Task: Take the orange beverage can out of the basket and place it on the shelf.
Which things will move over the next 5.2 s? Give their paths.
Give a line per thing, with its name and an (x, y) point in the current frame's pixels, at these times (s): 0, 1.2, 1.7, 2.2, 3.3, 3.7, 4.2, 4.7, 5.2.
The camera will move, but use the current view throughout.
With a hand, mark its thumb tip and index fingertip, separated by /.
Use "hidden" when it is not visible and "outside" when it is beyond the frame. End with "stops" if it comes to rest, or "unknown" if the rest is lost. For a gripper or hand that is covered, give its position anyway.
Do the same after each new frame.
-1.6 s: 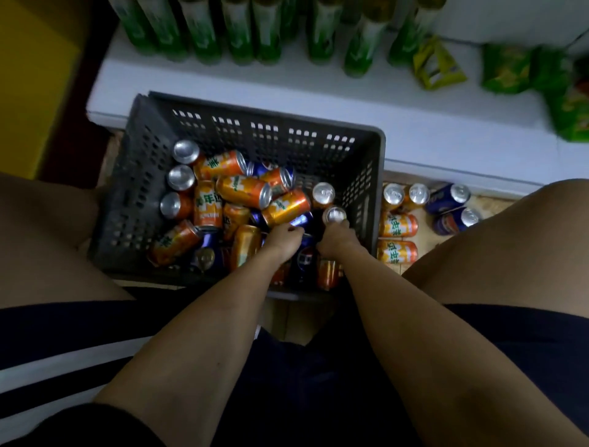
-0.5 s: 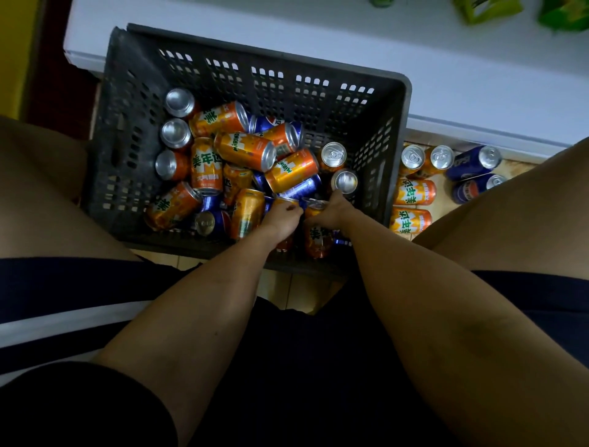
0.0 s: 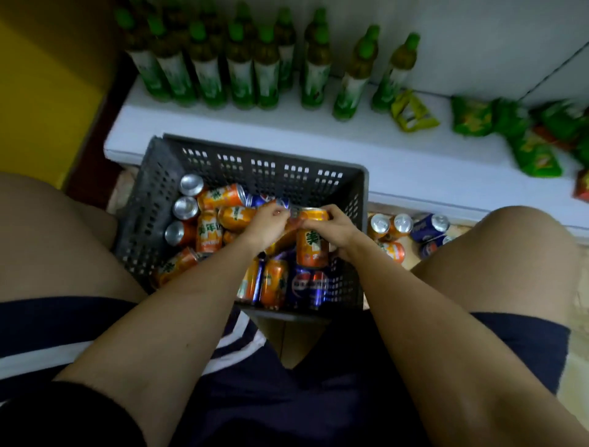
orange Mirinda can: (312, 240) outside outside outside outside stops
left hand: (288, 209)/(292, 214) outside outside outside outside (237, 119)/(241, 140) (256, 248)/(259, 260) (259, 256)/(260, 263) (268, 256)/(270, 263)
right hand: (299, 226)/(313, 215) outside outside outside outside (263, 127)/(274, 142) (266, 262)/(272, 261) (263, 276)/(277, 262) (266, 273)/(280, 265)

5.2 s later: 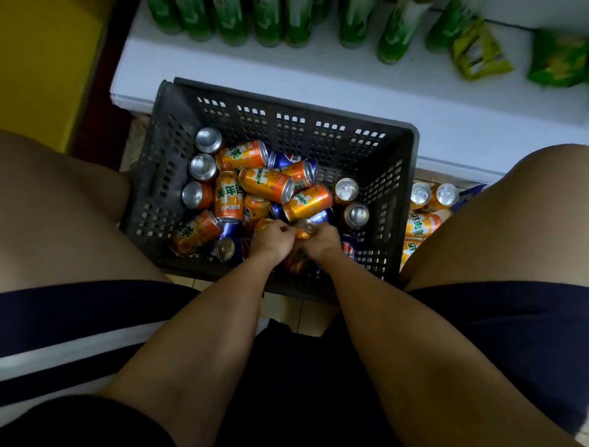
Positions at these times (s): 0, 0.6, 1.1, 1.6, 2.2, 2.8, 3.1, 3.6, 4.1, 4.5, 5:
orange Mirinda can: (300, 247) (328, 184) outside hidden outside outside outside stops
left hand: (292, 226)/(294, 234) (293, 147)/(296, 151) outside outside outside outside outside unknown
right hand: (290, 244)/(304, 235) (317, 170)/(354, 158) unknown

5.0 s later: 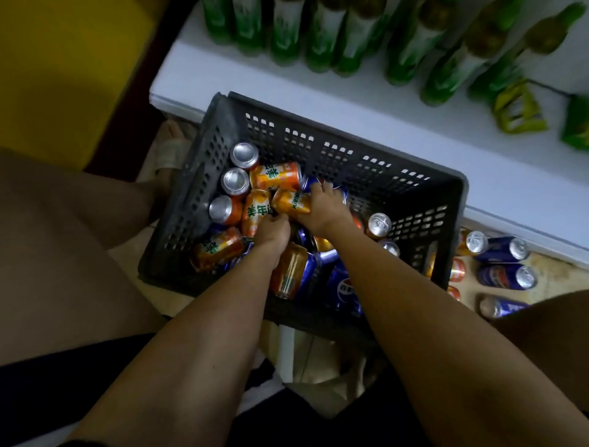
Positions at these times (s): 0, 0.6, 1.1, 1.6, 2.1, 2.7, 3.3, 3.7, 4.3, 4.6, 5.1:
orange Mirinda can: (294, 203) (297, 209) (322, 225) (376, 41) hidden outside outside outside stops
left hand: (282, 215)/(286, 222) (283, 207)/(283, 219) (297, 200)/(304, 211) outside unknown
right hand: (293, 215)/(312, 189) (281, 225)/(316, 205) (298, 213)/(325, 219) outside/(397, 17) unknown

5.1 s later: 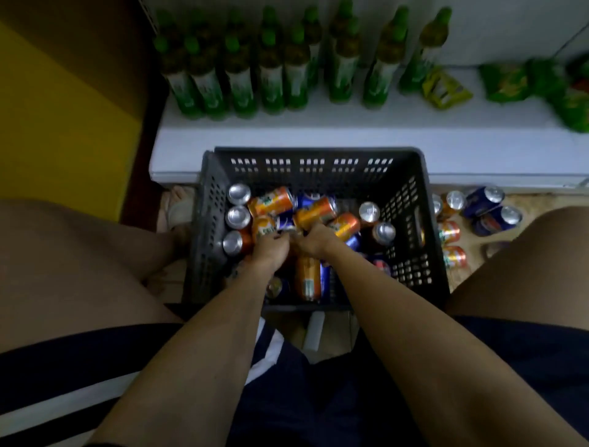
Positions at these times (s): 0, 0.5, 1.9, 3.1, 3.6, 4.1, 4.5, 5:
orange Mirinda can: (308, 277) (306, 276) (290, 6) outside outside outside stops
left hand: (288, 236)/(292, 245) (290, 251)/(295, 263) outside outside outside outside outside (228, 70)/(241, 89)
right hand: (290, 234)/(305, 234) (296, 270)/(310, 252) outside outside outside outside outside (239, 76)/(257, 95)

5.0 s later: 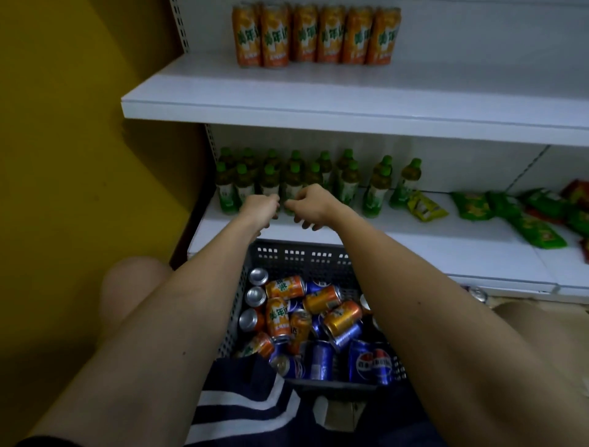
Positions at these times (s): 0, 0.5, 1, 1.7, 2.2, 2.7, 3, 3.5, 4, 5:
orange Mirinda can: (257, 347) (257, 347) (248, 357) (254, 352) (280, 300) (306, 186) (323, 88) (323, 57) (306, 35) (303, 40)
left hand: (276, 196)/(281, 206) (266, 281)/(270, 291) (242, 338)/(250, 344) (244, 335)/(250, 340) (266, 305)/(273, 312) (272, 165)/(274, 161) (275, 81)/(276, 78) (292, 86)/(284, 81) stops
right hand: (283, 201)/(292, 211) (275, 300)/(280, 301) (251, 363)/(241, 341) (251, 363)/(246, 330) (267, 306)/(291, 288) (291, 172)/(315, 169) (303, 70)/(335, 69) (305, 39)/(338, 31) (293, 20)/(325, 8) (297, 72)/(312, 70)

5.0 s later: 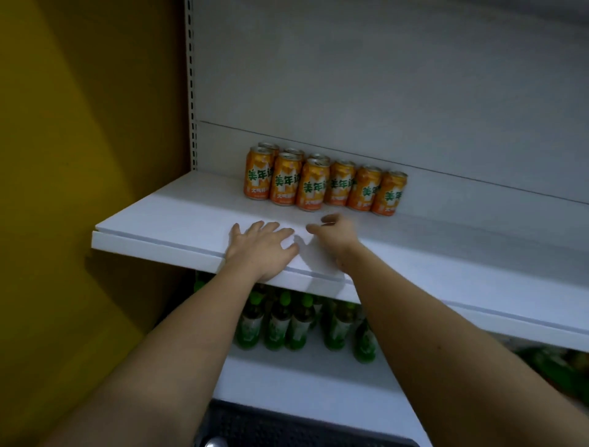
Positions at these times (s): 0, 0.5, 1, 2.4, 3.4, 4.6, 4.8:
orange Mirinda can: outside outside outside outside (362, 408) (347, 194) (339, 191)
left hand: (297, 241)/(293, 225) (325, 351)/(326, 360) outside outside (331, 359)/(329, 356) (342, 250)/(329, 229) (341, 250)/(330, 229)
right hand: (307, 223)/(322, 220) (345, 398)/(349, 398) outside outside (348, 408)/(351, 392) (345, 186)/(361, 185) (336, 183)/(353, 179)

